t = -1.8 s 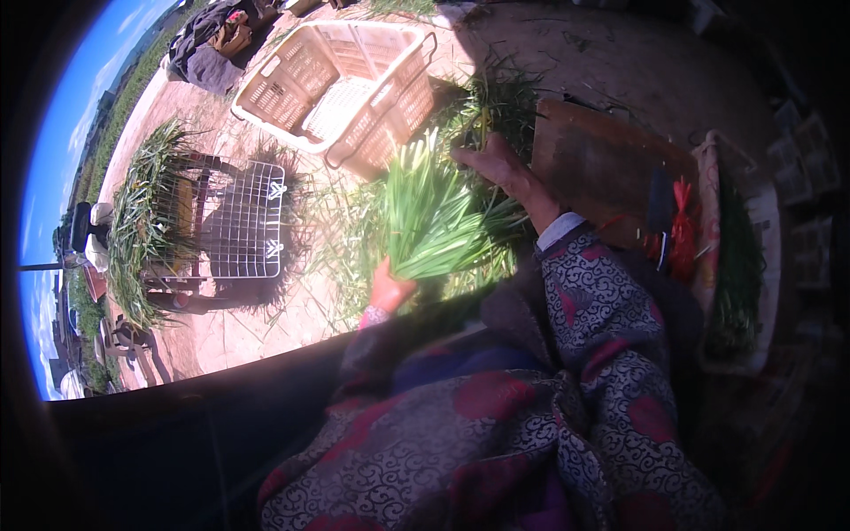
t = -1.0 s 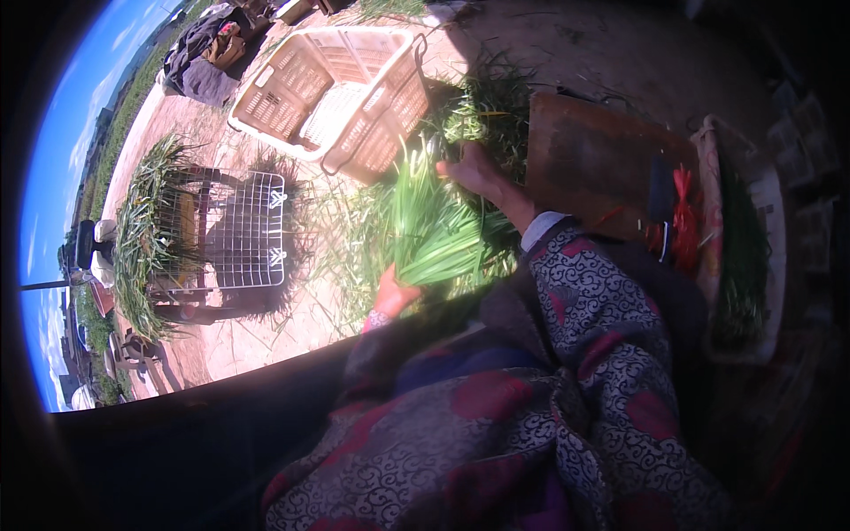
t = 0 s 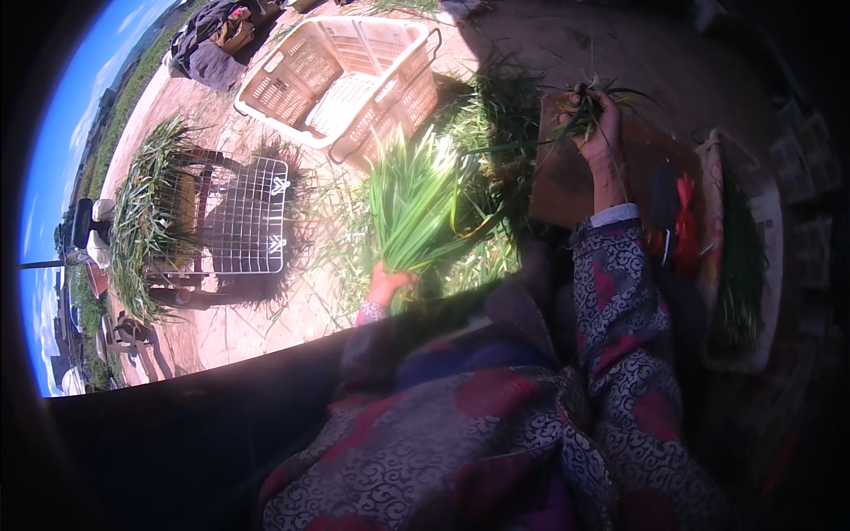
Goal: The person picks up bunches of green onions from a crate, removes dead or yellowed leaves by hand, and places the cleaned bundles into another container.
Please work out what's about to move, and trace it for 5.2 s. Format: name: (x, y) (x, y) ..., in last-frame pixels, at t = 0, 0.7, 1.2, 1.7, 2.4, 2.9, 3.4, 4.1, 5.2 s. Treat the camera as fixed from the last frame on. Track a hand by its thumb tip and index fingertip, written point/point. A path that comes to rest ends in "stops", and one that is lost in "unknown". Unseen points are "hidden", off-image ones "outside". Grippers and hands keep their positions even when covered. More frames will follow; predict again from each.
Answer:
handful of withered onion leaves: (579, 112) (473, 142) (499, 126) (464, 146) (529, 113) (453, 160) (479, 147) (469, 151) (401, 311)
left hand: (413, 273)/(412, 261) (416, 279)/(428, 277) (411, 287)/(429, 279) (410, 288)/(428, 281) (402, 287)/(419, 281) (422, 295)/(438, 292) (424, 294)/(439, 294) (421, 297)/(432, 298) (429, 292)/(438, 288)
right hand: (589, 91)/(576, 90) (452, 158)/(457, 144) (478, 125)/(478, 134) (440, 162)/(451, 167) (522, 98)/(508, 102) (437, 187)/(448, 195) (467, 157)/(469, 167) (462, 186)/(470, 182) (421, 323)/(407, 310)

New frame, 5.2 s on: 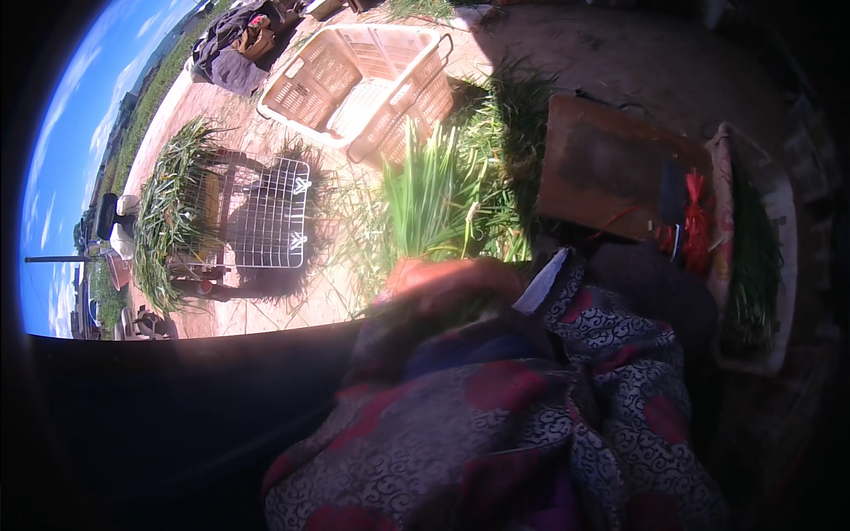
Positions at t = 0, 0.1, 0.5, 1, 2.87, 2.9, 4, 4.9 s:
large bunch of green onions: (421, 208) (420, 200) (389, 195) (403, 198) (372, 188) (371, 187) (394, 190) (400, 197)
handful of withered onion leaves: (405, 289) (393, 312) (506, 82) hidden hidden hidden hidden hidden
left hand: (440, 282)/(450, 279) (432, 268)/(444, 265) (404, 243)/(416, 243) (414, 249)/(424, 258) (373, 236)/(391, 227) (372, 238)/(390, 228) (390, 252)/(411, 243) (386, 262)/(410, 256)
right hand: (424, 301)/(411, 290) (416, 313)/(406, 305) (512, 95)/(514, 80) (435, 192)/(437, 183) (444, 248)/(440, 242) (441, 243)/(436, 235) (501, 202)/(504, 194) (563, 97)/(565, 97)

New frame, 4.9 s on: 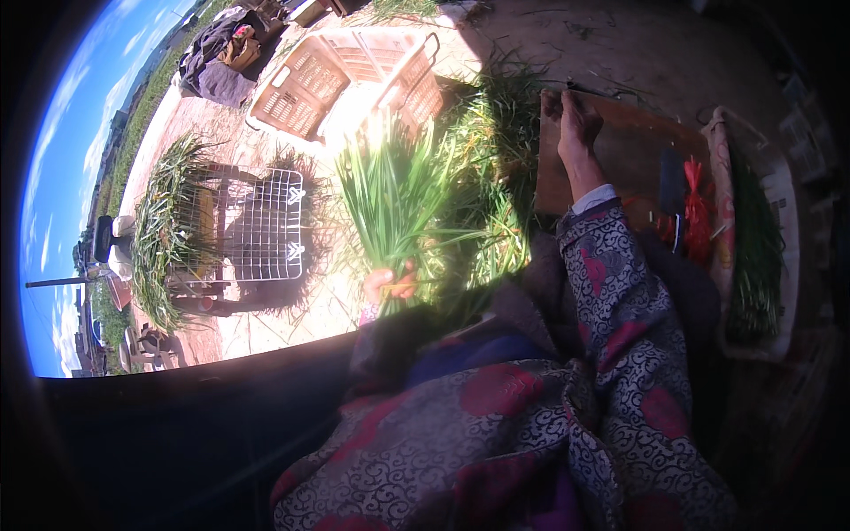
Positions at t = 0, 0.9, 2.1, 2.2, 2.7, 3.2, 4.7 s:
large bunch of green onions: (394, 206) (372, 198) (488, 162) (492, 163) (468, 181) (445, 200) (400, 206)
left hand: (385, 273)/(409, 265) (379, 248)/(400, 237) (485, 247)/(469, 193) (495, 252)/(474, 197) (465, 212)/(478, 204) (452, 220)/(451, 203) (415, 258)/(440, 237)
right hand: (554, 92)/(555, 91) (468, 214)/(471, 221) (495, 162)/(471, 168) (497, 161)/(473, 168) (493, 163)/(471, 170) (463, 160)/(452, 153) (442, 206)/(453, 213)

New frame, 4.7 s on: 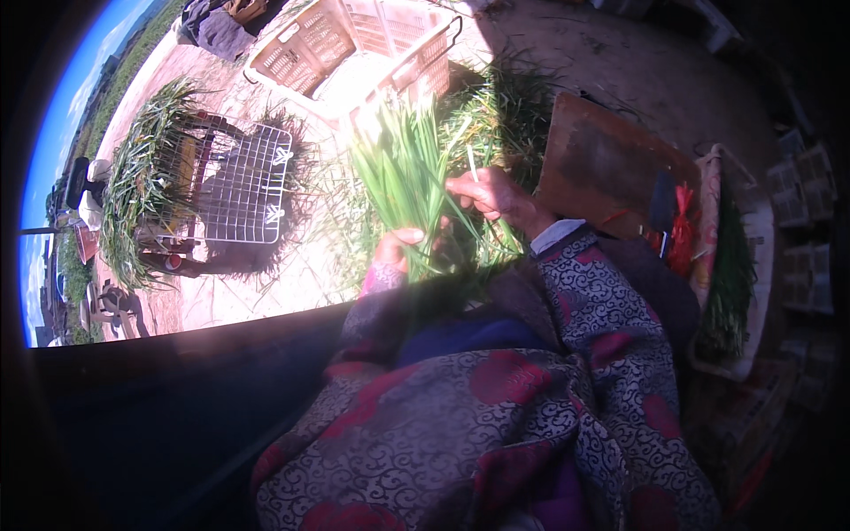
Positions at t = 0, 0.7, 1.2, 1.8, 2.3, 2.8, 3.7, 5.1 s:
large bunch of green onions: (405, 179) (400, 195) (407, 184) (416, 190) (409, 197) (401, 197) (399, 201) (410, 199)
small bunch of green onions: (483, 206) (494, 195) (492, 219) (500, 192) (509, 189) (521, 177) (510, 194) (502, 198)
left hand: (413, 235)/(440, 217) (407, 247)/(428, 240) (409, 254)/(437, 231) (418, 250)/(445, 210) (410, 248)/(421, 229) (403, 248)/(402, 246) (397, 254)/(406, 246) (407, 262)/(423, 243)
right hand: (451, 186)/(459, 195) (490, 153)/(490, 159) (465, 169)/(466, 181) (467, 136)/(471, 139) (476, 149)/(484, 156) (500, 134)/(515, 122) (485, 160)/(491, 161) (455, 143)/(458, 140)

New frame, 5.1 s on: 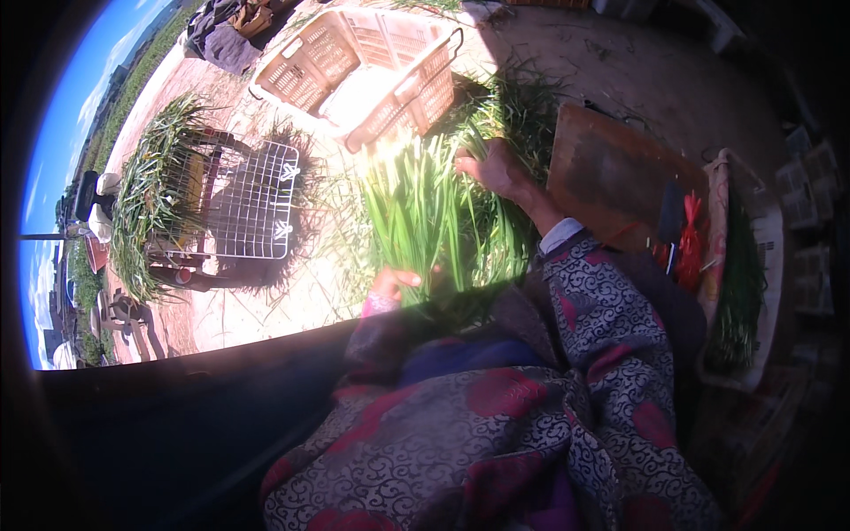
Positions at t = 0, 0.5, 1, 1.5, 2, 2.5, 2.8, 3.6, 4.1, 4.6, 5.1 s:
large bunch of green onions: (414, 219) (419, 225) (426, 224) (415, 222) (381, 222) (407, 219) (391, 221) (404, 203) (397, 213) stops
small bunch of green onions: (506, 216) (497, 217) (524, 207) (493, 228) (522, 214) (481, 229) (496, 224) (476, 236) (502, 216) (498, 226) (491, 225)
left hand: (412, 281)/(428, 262) (420, 283)/(429, 265) (422, 277)/(424, 272) (412, 271)/(416, 265) (384, 277)/(407, 254) (401, 279)/(434, 247) (401, 269)/(433, 233) (421, 248)/(431, 233) (410, 260)/(420, 251) (405, 263)/(426, 238) (409, 271)/(426, 239)
right hand: (457, 163)/(460, 159) (455, 185)/(465, 168) (507, 149)/(517, 146) (459, 161)/(463, 162) (525, 163)/(531, 166) (458, 164)/(455, 166) (475, 163)/(477, 170) (449, 196)/(441, 188) (493, 158)/(496, 158) (466, 177)/(470, 175) (467, 172)/(467, 177)

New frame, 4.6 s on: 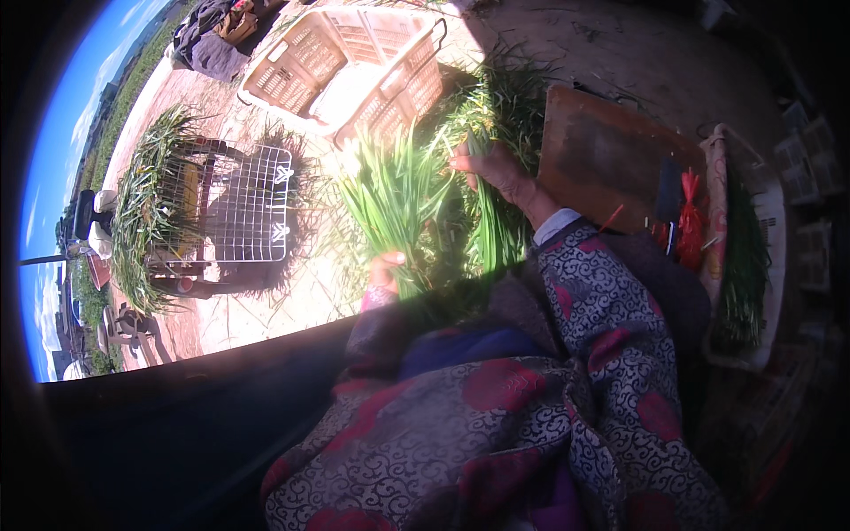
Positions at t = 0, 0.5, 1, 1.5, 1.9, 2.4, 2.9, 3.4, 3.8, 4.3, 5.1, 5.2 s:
large bunch of green onions: (394, 206) (393, 208) (386, 210) (392, 214) (386, 211) (408, 218) (346, 212) (383, 194) (368, 207) (402, 214) (388, 204) (387, 204)
small bunch of green onions: (491, 212) (485, 212) (510, 192) (501, 204) (496, 198) (493, 216) (527, 182) (482, 219) (498, 213) (481, 218) (476, 225) (476, 224)
left hand: (400, 255)/(421, 229) (404, 263)/(420, 229) (404, 266)/(415, 247) (402, 263)/(422, 228) (393, 270)/(413, 230) (411, 273)/(431, 250) (365, 265)/(385, 241) (417, 243)/(419, 217) (392, 255)/(405, 239) (407, 278)/(434, 250) (413, 260)/(415, 246) (413, 260)/(416, 245)
right hand: (456, 165)/(460, 163) (457, 160)/(458, 165) (510, 128)/(508, 130) (483, 141)/(491, 140) (486, 141)/(487, 136) (455, 159)/(466, 166) (546, 109)/(554, 116) (447, 185)/(445, 172) (479, 177)/(471, 172) (439, 164)/(444, 165) (443, 172)/(444, 170) (445, 168)/(447, 166)

